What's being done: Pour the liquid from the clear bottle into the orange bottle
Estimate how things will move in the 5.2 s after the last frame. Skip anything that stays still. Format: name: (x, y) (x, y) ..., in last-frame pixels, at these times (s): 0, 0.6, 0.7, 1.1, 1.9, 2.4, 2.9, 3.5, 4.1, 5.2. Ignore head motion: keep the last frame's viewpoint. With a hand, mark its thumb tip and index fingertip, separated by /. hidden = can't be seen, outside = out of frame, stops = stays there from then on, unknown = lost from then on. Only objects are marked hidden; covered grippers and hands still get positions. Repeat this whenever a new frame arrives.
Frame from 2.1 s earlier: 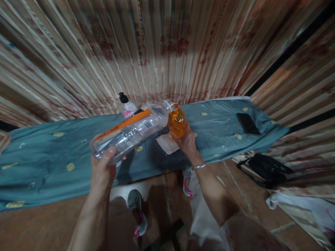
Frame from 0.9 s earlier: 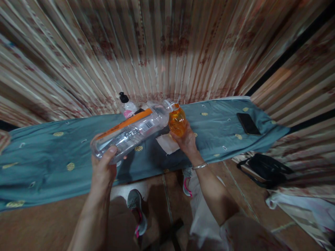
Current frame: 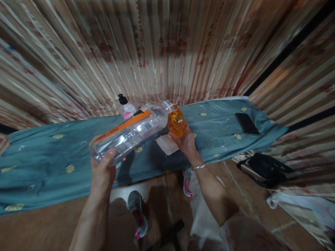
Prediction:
left hand: (117, 148)/(106, 141) (117, 148)/(106, 140) (117, 147)/(105, 140) (118, 148)/(105, 140) (117, 148)/(105, 140) (118, 148)/(105, 139) (118, 148)/(103, 137) stops

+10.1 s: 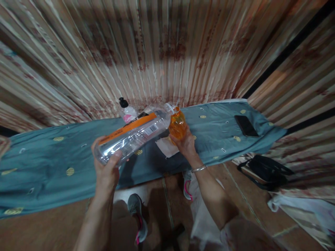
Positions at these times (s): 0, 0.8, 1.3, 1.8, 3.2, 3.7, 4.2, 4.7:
clear bottle with orange label: (135, 135) (136, 135) (138, 134) (135, 136) (128, 137) stops
left hand: (122, 149)/(104, 139) (123, 147)/(109, 137) (125, 146)/(112, 136) (121, 148)/(108, 138) (116, 151)/(96, 139) (116, 151)/(96, 139) (116, 150)/(99, 140) (116, 150)/(99, 139)

